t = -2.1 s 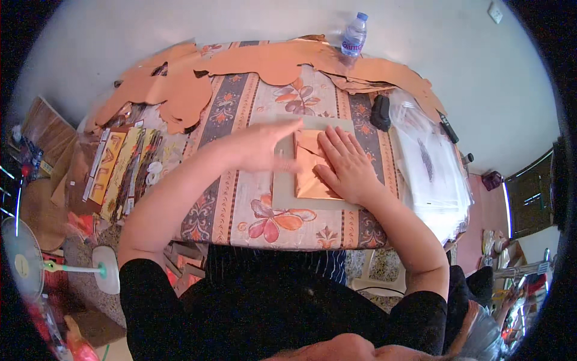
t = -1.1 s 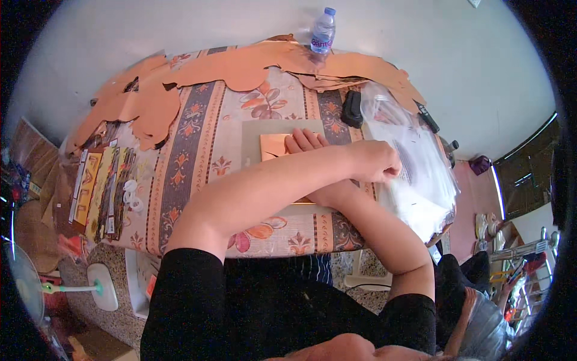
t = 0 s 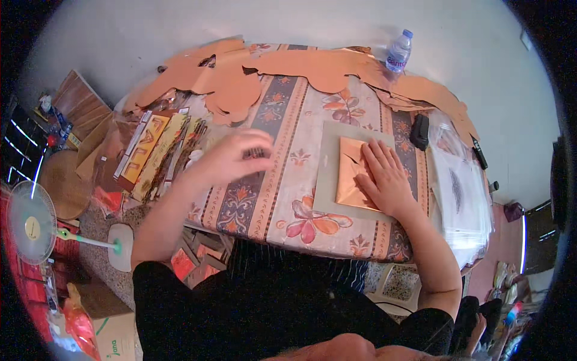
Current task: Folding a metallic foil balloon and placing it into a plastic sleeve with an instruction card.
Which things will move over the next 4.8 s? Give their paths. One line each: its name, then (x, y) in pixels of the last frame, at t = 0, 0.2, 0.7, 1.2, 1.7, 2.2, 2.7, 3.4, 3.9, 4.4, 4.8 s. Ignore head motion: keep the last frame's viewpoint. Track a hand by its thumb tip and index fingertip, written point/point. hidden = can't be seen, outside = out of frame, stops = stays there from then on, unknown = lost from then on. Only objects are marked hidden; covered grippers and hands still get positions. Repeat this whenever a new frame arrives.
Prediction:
folded copper foil balloon: (358, 174) (356, 173) (355, 174) (356, 174) (358, 172) (342, 174) stops
grey backing card: (354, 171) (354, 171) (354, 171) (354, 171) (353, 170) (335, 171) stops
clear plastic sleeve with warning text: (257, 171) (259, 163) (266, 169) (279, 168) (276, 166) (262, 168) (260, 167) (262, 167) (264, 168) (264, 169) (269, 170)
left hand: (267, 175)/(271, 160) (291, 186)/(300, 167) (295, 173)/(298, 160) (325, 144)/(319, 139) (332, 146)/(331, 148) (291, 152)/(285, 146) (297, 158)/(287, 153) (296, 156)/(291, 154) (292, 160)/(291, 153) (294, 162)/(293, 152) (306, 162)/(304, 152)
right hand: (361, 176)/(369, 144) (360, 176)/(367, 144) (360, 176)/(367, 144) (361, 175)/(368, 142) (362, 175)/(364, 144) (347, 176)/(350, 144) unknown

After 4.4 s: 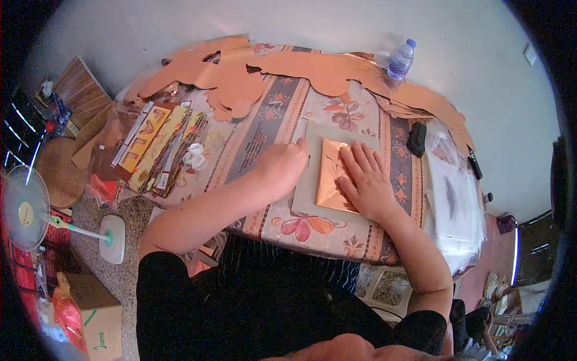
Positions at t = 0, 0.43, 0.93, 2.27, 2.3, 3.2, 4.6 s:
folded copper foil balloon: (338, 176) (338, 177) (337, 176) (338, 177) (338, 177) (347, 179) (309, 168)
grey backing card: (335, 172) (335, 173) (335, 173) (336, 172) (336, 172) (338, 172) (304, 165)
clear plastic sleeve with warning text: (262, 166) (267, 168) (267, 168) (287, 169) (289, 169) (332, 172) (304, 165)
left hand: (292, 161)/(292, 152) (305, 162)/(302, 152) (297, 164)/(298, 153) (314, 176)/(317, 146) (316, 182)/(317, 148) (325, 203)/(327, 152) (334, 203)/(333, 156)
right hand: (343, 178)/(347, 147) (343, 178)/(347, 147) (344, 179)/(347, 147) (342, 178)/(347, 148) (342, 178)/(347, 148) (368, 217)/(373, 156) (326, 220)/(342, 156)

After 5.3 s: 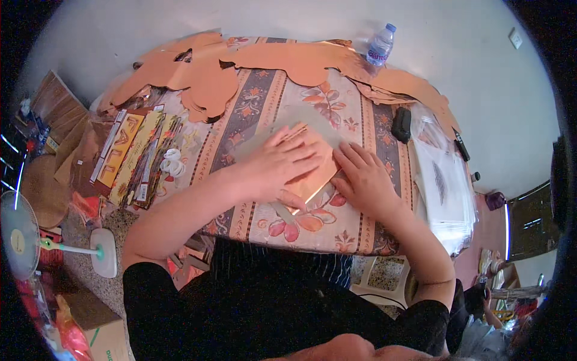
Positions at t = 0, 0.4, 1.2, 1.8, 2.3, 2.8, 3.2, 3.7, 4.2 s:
left hand: (301, 201)/(319, 158) (308, 238)/(320, 215) (313, 247)/(317, 218) (314, 250)/(317, 218) (313, 248)/(317, 218) (311, 247)/(319, 212) stops
right hand: (337, 181)/(339, 150) (338, 191)/(345, 160) (330, 206)/(335, 196) (330, 204)/(333, 200) (330, 201)/(334, 197) (340, 200)/(339, 184) (343, 193)/(341, 174) (336, 192)/(341, 182) (331, 202)/(326, 182)

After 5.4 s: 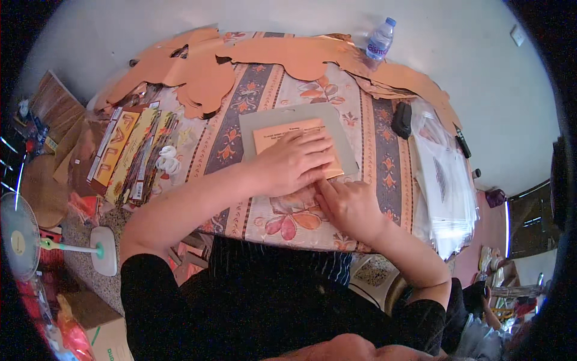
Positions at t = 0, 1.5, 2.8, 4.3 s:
left hand: (319, 175)/(330, 158) (318, 173)/(325, 155) (317, 180)/(331, 156) (288, 173)/(302, 148)
right hand: (321, 198)/(324, 183) (406, 183)/(416, 187) (353, 181)/(360, 174) (323, 199)/(319, 177)

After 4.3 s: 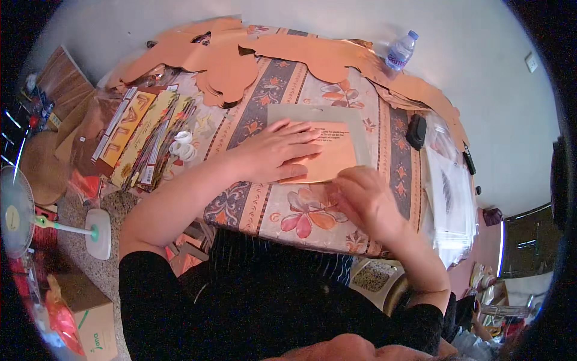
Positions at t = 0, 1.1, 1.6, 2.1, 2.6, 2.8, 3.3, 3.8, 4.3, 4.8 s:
right hand: (337, 200)/(336, 177) (297, 200)/(301, 195) (302, 205)/(303, 197) (301, 200)/(305, 194) (307, 208)/(306, 200) (311, 213)/(310, 203) (298, 202)/(298, 196) (283, 201)/(285, 192) (405, 178)/(403, 174) (438, 233)/(434, 240)

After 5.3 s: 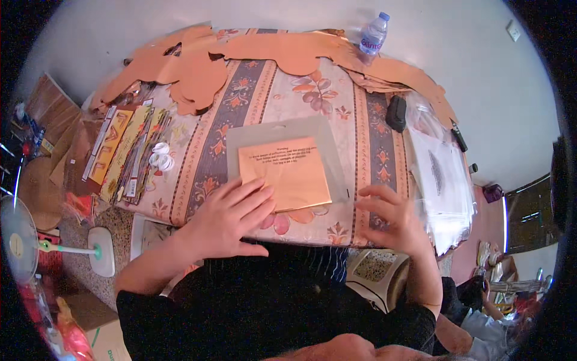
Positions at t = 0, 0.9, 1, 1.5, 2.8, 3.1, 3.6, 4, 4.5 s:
folded copper foil balloon: (283, 173) (278, 180) (277, 180) (277, 178) (273, 188) (270, 179) (275, 154) (282, 161) (276, 166)
grey backing card: (283, 164) (279, 171) (278, 171) (276, 169) (275, 176) (271, 164) (281, 137) (289, 144) (282, 149)
clear plastic sleeve with warning text: (287, 164) (282, 171) (281, 171) (279, 169) (279, 176) (275, 164) (285, 137) (293, 145) (286, 149)
left hand: (264, 245)/(270, 201) (252, 221)/(251, 215) (252, 220)/(250, 214) (252, 214)/(248, 209) (242, 247)/(238, 224) (230, 232)/(227, 205) (226, 183)/(229, 168) (233, 182)/(240, 169) (229, 190)/(233, 176)
right hand: (366, 227)/(363, 205) (351, 207)/(352, 204) (350, 201)/(351, 198) (340, 189)/(345, 187) (325, 164)/(324, 160) (313, 166)/(307, 160) (331, 165)/(324, 154) (330, 163)/(323, 145) (322, 165)/(314, 150)

